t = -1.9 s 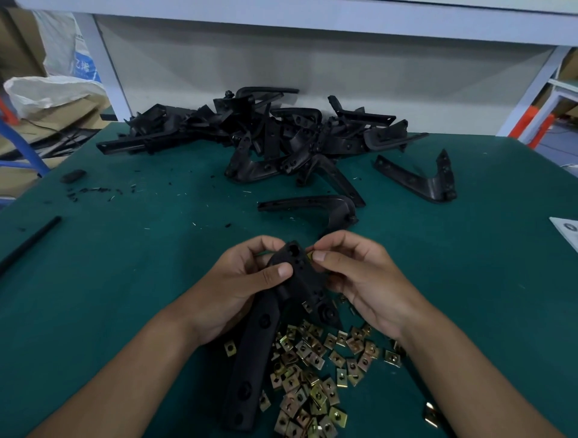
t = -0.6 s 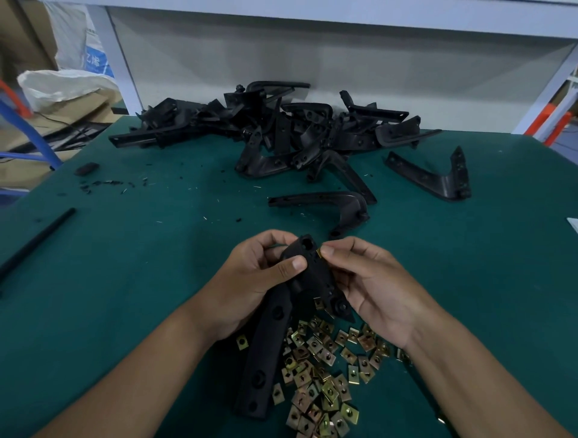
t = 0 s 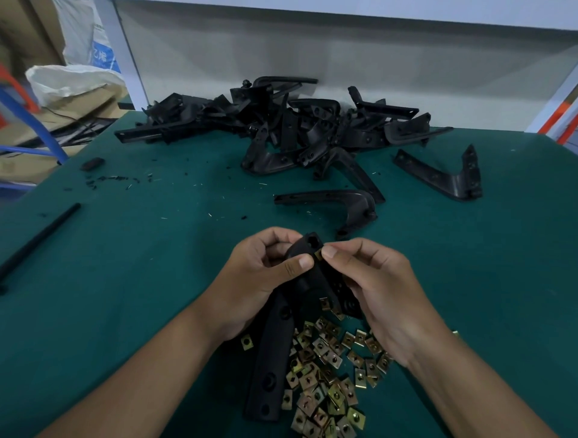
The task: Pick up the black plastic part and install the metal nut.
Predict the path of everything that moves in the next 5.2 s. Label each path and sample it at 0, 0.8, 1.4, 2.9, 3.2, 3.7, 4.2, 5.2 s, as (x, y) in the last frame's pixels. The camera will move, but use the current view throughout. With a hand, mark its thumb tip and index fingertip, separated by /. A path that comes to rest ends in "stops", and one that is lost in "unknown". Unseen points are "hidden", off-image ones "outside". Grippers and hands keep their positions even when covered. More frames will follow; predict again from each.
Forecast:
black angled plastic bracket: (284, 307) (272, 289) (269, 287) (272, 293) (276, 295) (281, 301) (276, 302) (276, 301)
brass clip nut: (319, 255) (285, 230) (283, 227) (290, 235) (293, 236) (295, 241) stops
brass clip nut: hidden hidden (341, 240) (371, 221) (354, 231) (339, 246) (334, 256) (331, 256)
left hand: (313, 263)/(310, 248) (280, 241)/(306, 245) (273, 230)/(307, 235) (282, 243)/(304, 244) (288, 247)/(299, 249) (317, 277)/(310, 254) (315, 284)/(300, 260) (312, 279)/(293, 255)
right hand: (327, 252)/(321, 252) (313, 314)/(312, 296) (345, 239)/(328, 239) (374, 228)/(373, 227) (359, 239)/(365, 228) (342, 249)/(344, 244) (340, 251)/(336, 252) (338, 254)/(328, 249)

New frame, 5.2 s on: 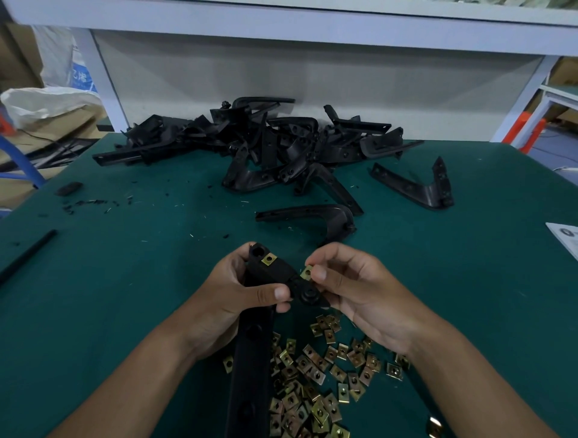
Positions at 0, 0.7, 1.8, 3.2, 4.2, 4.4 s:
black angled plastic bracket: (256, 321) (254, 320) (264, 311) hidden hidden hidden
brass clip nut: (269, 259) (270, 258) (259, 248) hidden hidden hidden
brass clip nut: (307, 273) (302, 276) (292, 260) hidden hidden hidden
left hand: (291, 296)/(272, 273) (295, 294)/(274, 269) (290, 272)/(268, 256) unknown
right hand: (313, 271)/(304, 266) (310, 269)/(302, 272) (299, 276)/(294, 252) unknown

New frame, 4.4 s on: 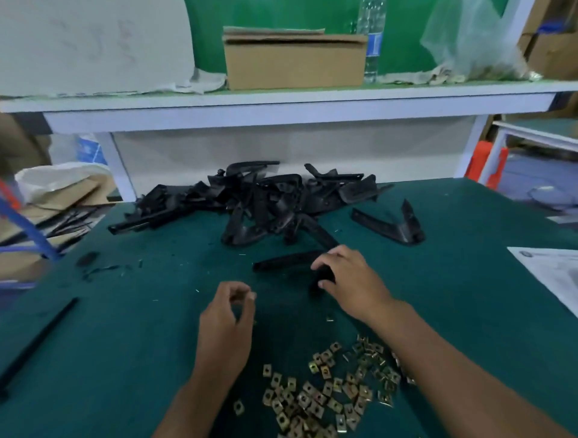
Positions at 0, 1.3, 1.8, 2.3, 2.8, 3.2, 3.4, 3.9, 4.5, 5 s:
black angled plastic bracket: (305, 259) (318, 295) (293, 364) (243, 324) (262, 302) (292, 324) (298, 326) (299, 327) (299, 328) (304, 334)
brass clip nut: (330, 318) (330, 318) (329, 316) (329, 314) (322, 286) (332, 274) (328, 277) (325, 273) (322, 273) (319, 279)
left hand: (249, 290)/(250, 293) (242, 293)/(228, 271) (294, 311)/(303, 305) (251, 288)/(245, 272) (258, 286)/(253, 273) (292, 307)/(277, 281) (291, 307)/(279, 284) (291, 309)/(281, 288) (292, 309)/(281, 287) (296, 314)/(287, 290)
right hand: (316, 279)/(311, 269) (332, 249)/(320, 254) (290, 284)/(288, 305) (317, 321)/(312, 303) (326, 277)/(320, 272) (333, 270)/(321, 259) (328, 276)/(320, 263) (326, 281)/(326, 265) (327, 275)/(316, 265) (323, 282)/(315, 270)

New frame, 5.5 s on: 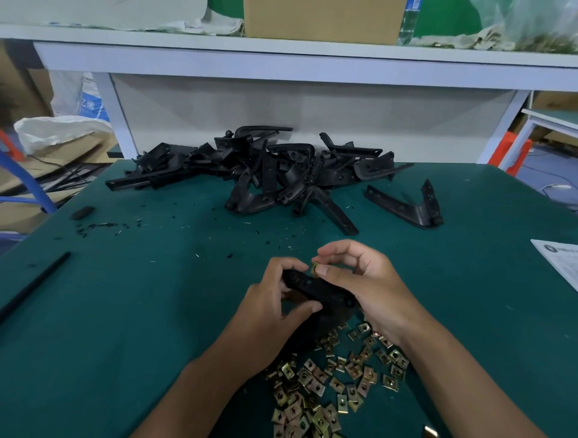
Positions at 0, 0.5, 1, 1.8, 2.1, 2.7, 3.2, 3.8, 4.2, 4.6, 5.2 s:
black angled plastic bracket: (313, 322) (316, 323) (316, 325) (315, 324) (317, 324) (315, 325) (313, 332) (297, 332) (295, 340) (292, 316) (294, 302)
brass clip nut: (315, 269) (314, 273) (314, 273) (311, 273) (313, 276) (313, 276) (318, 282) (309, 276) (308, 290) (302, 273) (322, 250)
left hand: (317, 303)/(308, 268) (317, 306)/(308, 272) (318, 304)/(315, 262) (315, 302)/(309, 264) (319, 305)/(314, 265) (318, 306)/(309, 267) (323, 309)/(315, 267) (315, 308)/(309, 287) (307, 304)/(319, 296) (304, 292)/(309, 284) (297, 277)/(300, 268)
right hand: (314, 270)/(316, 256) (315, 269)/(318, 262) (312, 266)/(316, 262) (309, 265)/(315, 260) (311, 269)/(317, 263) (311, 272)/(315, 263) (315, 279)/(321, 268) (307, 274)/(313, 264) (306, 289)/(303, 280) (303, 266)/(298, 267) (331, 248)/(323, 242)

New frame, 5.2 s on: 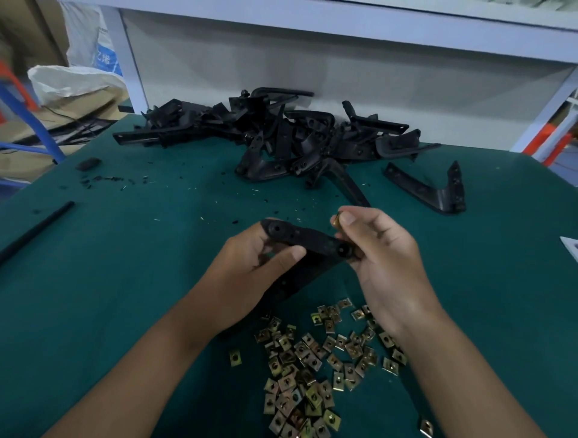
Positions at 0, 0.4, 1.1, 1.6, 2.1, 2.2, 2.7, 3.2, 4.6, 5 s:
black angled plastic bracket: (300, 273) (289, 283) (287, 273) (286, 278) (289, 290) (290, 292) (286, 284) (286, 284) (288, 284) (283, 272)
brass clip nut: (336, 220) (320, 235) (321, 243) (318, 269) (323, 283) (323, 287) (321, 279) (322, 260) (337, 243) (346, 242)
left hand: (306, 246)/(310, 237) (315, 263)/(323, 248) (318, 266)/(316, 247) (291, 264)/(297, 265) (299, 275)/(301, 274) (303, 281)/(303, 281) (303, 282)/(303, 276) (313, 275)/(310, 264) (309, 258)/(311, 259) (304, 253)/(293, 258)
right hand: (346, 219)/(338, 213) (322, 229)/(321, 225) (322, 237)/(325, 240) (320, 270)/(327, 272) (328, 287)/(332, 287) (329, 292)/(330, 289) (327, 281)/(327, 275) (329, 263)/(320, 248) (337, 254)/(333, 232) (326, 309)/(327, 295)

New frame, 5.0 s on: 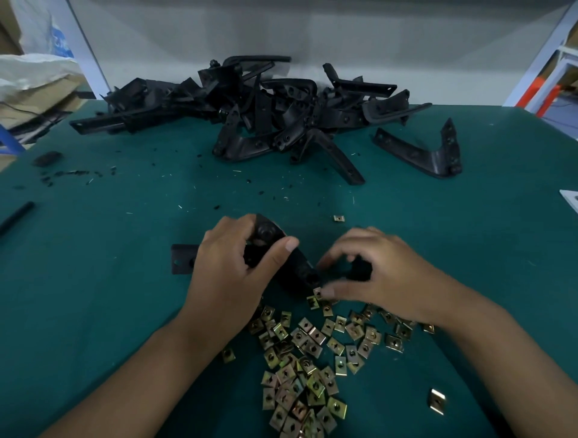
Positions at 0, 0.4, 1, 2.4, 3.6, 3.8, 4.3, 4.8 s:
black angled plastic bracket: (269, 257) (267, 254) (258, 251) (264, 252) (291, 268) (286, 268) (285, 267) (282, 262)
brass clip nut: hidden hidden (308, 242) (324, 229) (313, 236) (313, 237) (315, 239) (316, 232)
left hand: (290, 234)/(280, 240) (285, 239)/(289, 248) (306, 251)/(283, 239) (308, 258)/(282, 242) (297, 247)/(291, 253) (294, 246)/(292, 250) (298, 247)/(300, 245) (298, 241)/(298, 239)
right hand: (320, 292)/(321, 277) (330, 266)/(323, 261) (314, 248)/(308, 233) (331, 231)/(318, 222) (322, 237)/(322, 227) (316, 239)/(315, 230) (322, 243)/(321, 235) (321, 235)/(323, 232)

